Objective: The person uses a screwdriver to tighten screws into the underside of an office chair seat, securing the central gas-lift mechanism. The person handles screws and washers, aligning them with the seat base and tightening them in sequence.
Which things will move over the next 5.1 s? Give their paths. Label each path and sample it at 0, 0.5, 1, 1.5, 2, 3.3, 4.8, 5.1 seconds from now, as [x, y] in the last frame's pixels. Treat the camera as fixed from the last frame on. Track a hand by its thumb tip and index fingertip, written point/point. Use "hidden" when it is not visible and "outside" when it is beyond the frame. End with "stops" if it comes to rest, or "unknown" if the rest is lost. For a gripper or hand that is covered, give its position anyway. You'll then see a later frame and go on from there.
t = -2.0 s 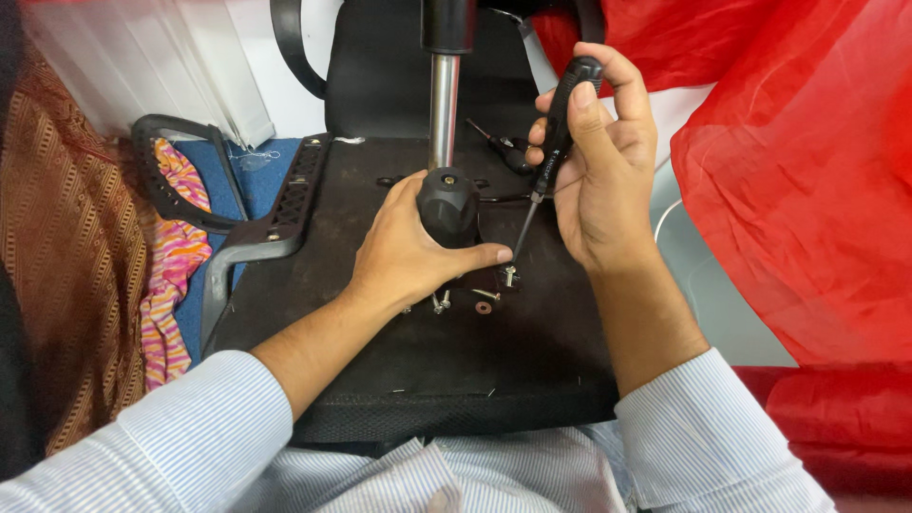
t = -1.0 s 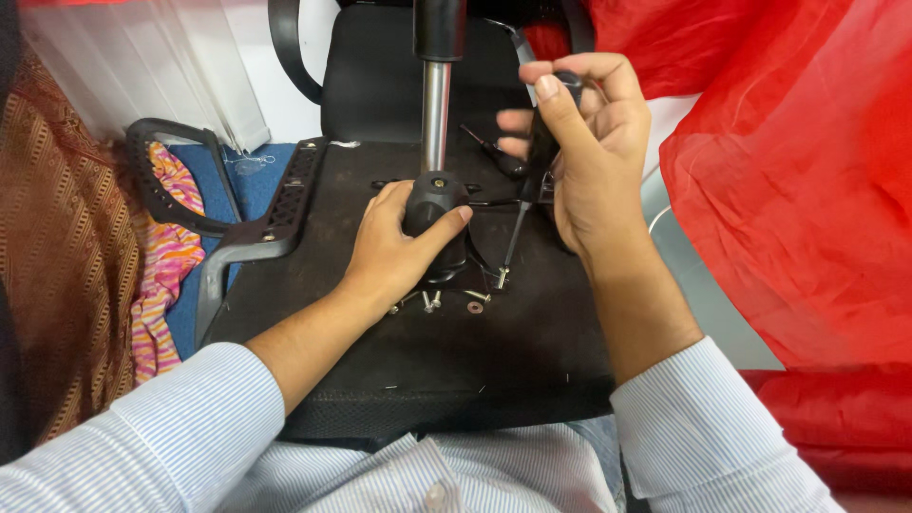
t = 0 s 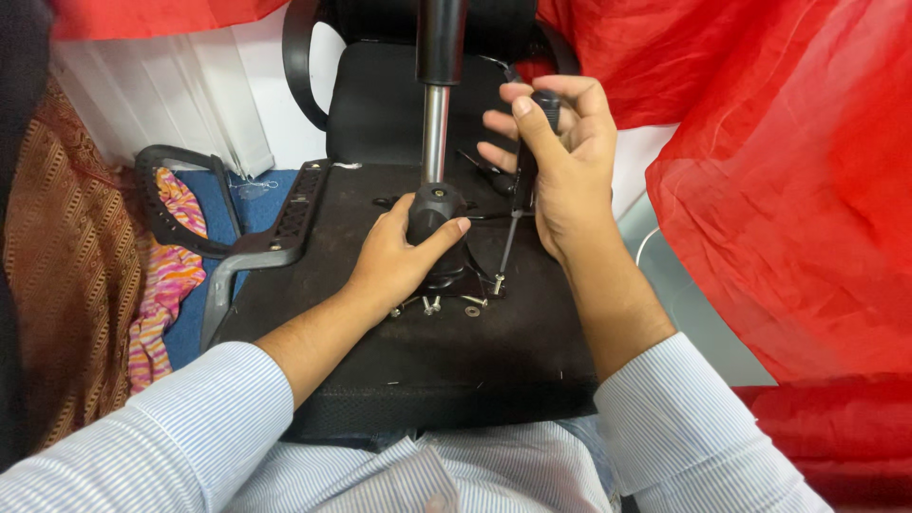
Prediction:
black-handled screwdriver: [526, 171] [527, 168] [530, 173] [547, 173] [535, 176] [533, 175] [536, 187] [529, 178]
right hand: [527, 103]/[541, 87] [524, 105]/[541, 88] [537, 99]/[535, 92] [568, 96]/[561, 99] [556, 96]/[540, 105] [561, 91]/[530, 76] [534, 80]/[544, 93] [552, 101]/[537, 96]

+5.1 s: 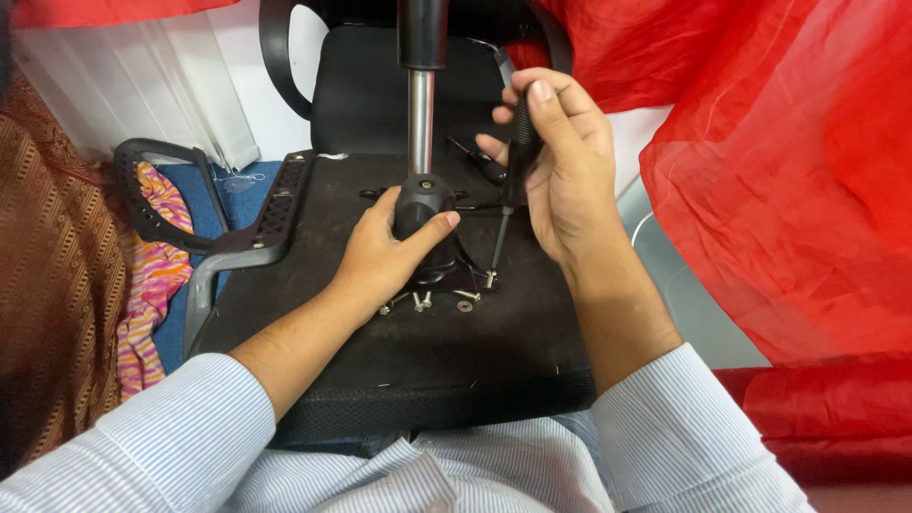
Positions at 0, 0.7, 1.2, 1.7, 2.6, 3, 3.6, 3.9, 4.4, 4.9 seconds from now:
left hand: [453, 217]/[436, 208] [453, 217]/[437, 208] [452, 216]/[435, 206] [428, 190]/[440, 202] [431, 192]/[442, 204] [432, 195]/[440, 205] [442, 157]/[429, 177] [442, 171]/[438, 174] [446, 172]/[449, 178] [453, 176]/[451, 181]
right hand: [539, 88]/[525, 83] [521, 91]/[551, 91] [520, 98]/[549, 93] [527, 101]/[551, 90] [552, 93]/[551, 76] [572, 91]/[536, 79] [559, 107]/[527, 72] [503, 123]/[525, 99] [523, 114]/[541, 97] [519, 111]/[545, 94]

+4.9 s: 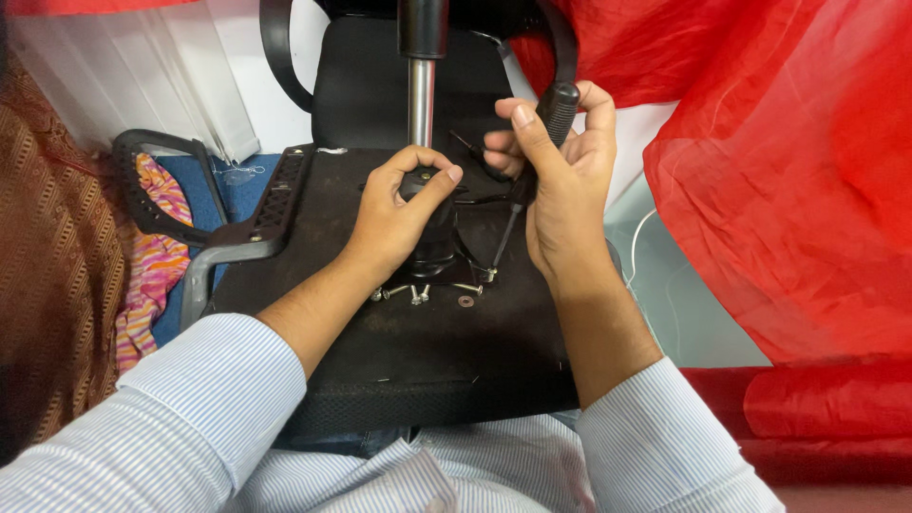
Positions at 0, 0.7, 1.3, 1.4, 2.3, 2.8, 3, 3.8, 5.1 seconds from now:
black-handled screwdriver: [532, 170] [530, 168] [521, 164] [527, 168] [524, 166] [530, 166] [540, 175] [526, 170] [513, 172]
right hand: [526, 107]/[552, 89] [565, 88]/[542, 69] [546, 104]/[542, 75] [528, 109]/[555, 86] [541, 108]/[544, 78] [554, 100]/[546, 70] [543, 102]/[571, 88] [533, 120]/[544, 88] [536, 106]/[515, 82]

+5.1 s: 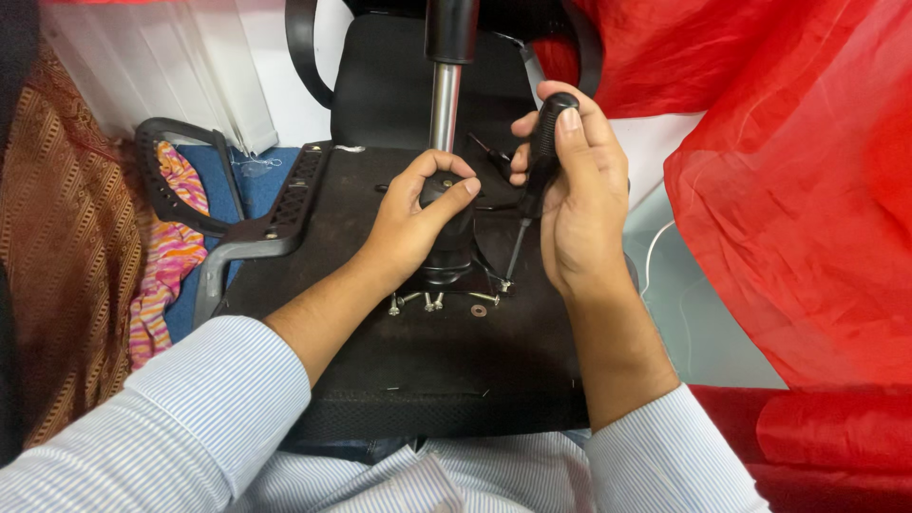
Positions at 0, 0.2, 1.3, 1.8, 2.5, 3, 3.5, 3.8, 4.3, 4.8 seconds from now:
black-handled screwdriver: [537, 178] [552, 186] [562, 189] [561, 190] [550, 183] [551, 184] [550, 181] [559, 186] stops
right hand: [565, 112]/[545, 88] [552, 118]/[575, 99] [574, 105]/[594, 94] [574, 110]/[589, 97] [560, 129]/[580, 99] [570, 128]/[577, 107] [568, 128]/[581, 99] [589, 120]/[592, 91] [610, 115]/[585, 97] [586, 117]/[596, 94]

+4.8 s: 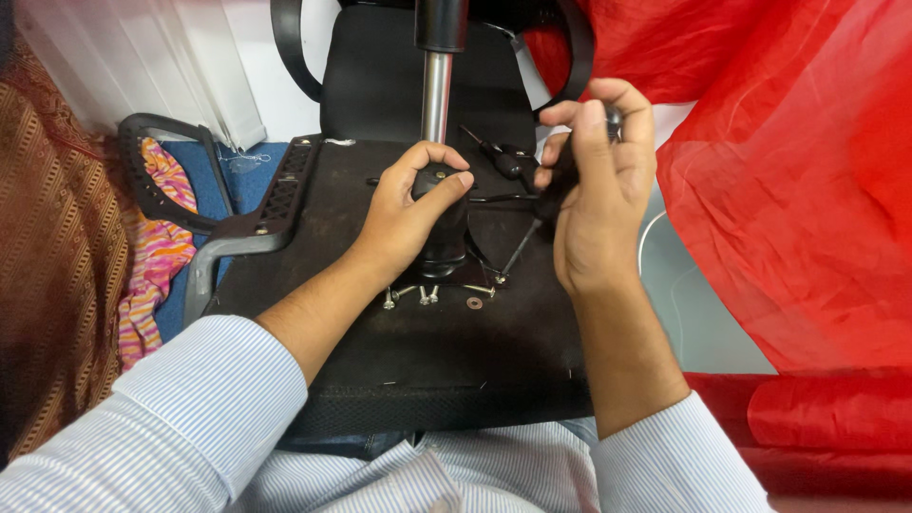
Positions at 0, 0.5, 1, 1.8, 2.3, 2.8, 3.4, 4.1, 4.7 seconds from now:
black-handled screwdriver: [561, 180] [557, 175] [556, 175] [545, 183] [545, 177] [549, 177] [565, 196] [556, 185] [541, 183]
right hand: [585, 105]/[595, 82] [594, 113]/[585, 88] [594, 120]/[582, 91] [549, 122]/[575, 103] [577, 117]/[565, 93] [566, 126]/[578, 94] [564, 123]/[604, 115] [602, 118]/[574, 99] [578, 121]/[555, 104]

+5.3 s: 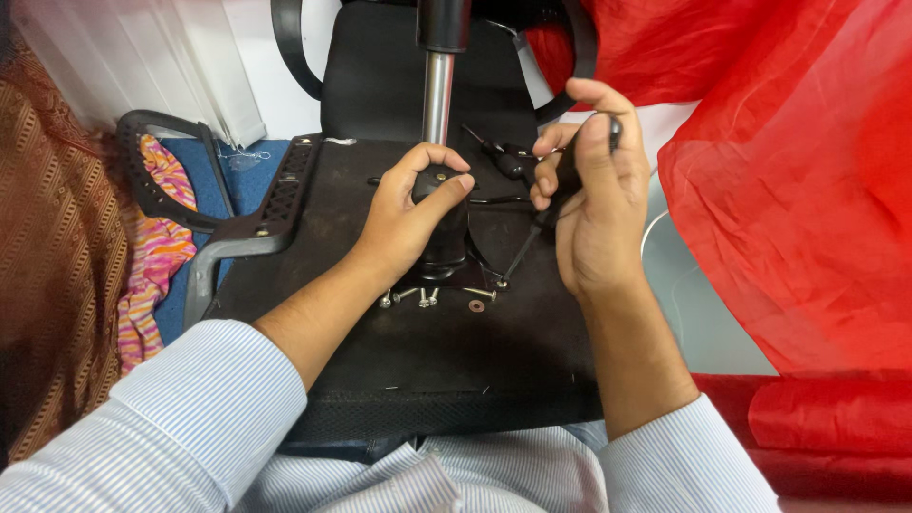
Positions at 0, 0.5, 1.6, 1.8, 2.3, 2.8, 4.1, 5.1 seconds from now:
black-handled screwdriver: [563, 187] [554, 188] [593, 167] [551, 192] [521, 270] [525, 276] [503, 291] [514, 291]
long silver screw: [482, 292] [482, 292] [482, 292] [482, 292] [482, 292] [462, 302] hidden hidden
left hand: [470, 185]/[464, 176] [470, 184]/[464, 175] [466, 180]/[462, 161] [458, 173]/[465, 165] [409, 141]/[441, 170] [417, 143]/[437, 172] [423, 321]/[417, 291] [425, 311]/[417, 310]
right hand: [599, 112]/[573, 86] [564, 132]/[574, 117] [664, 86]/[623, 56] [495, 190]/[499, 157] [477, 292]/[471, 259] [470, 311]/[472, 285] [448, 316]/[447, 290] [464, 313]/[458, 291]

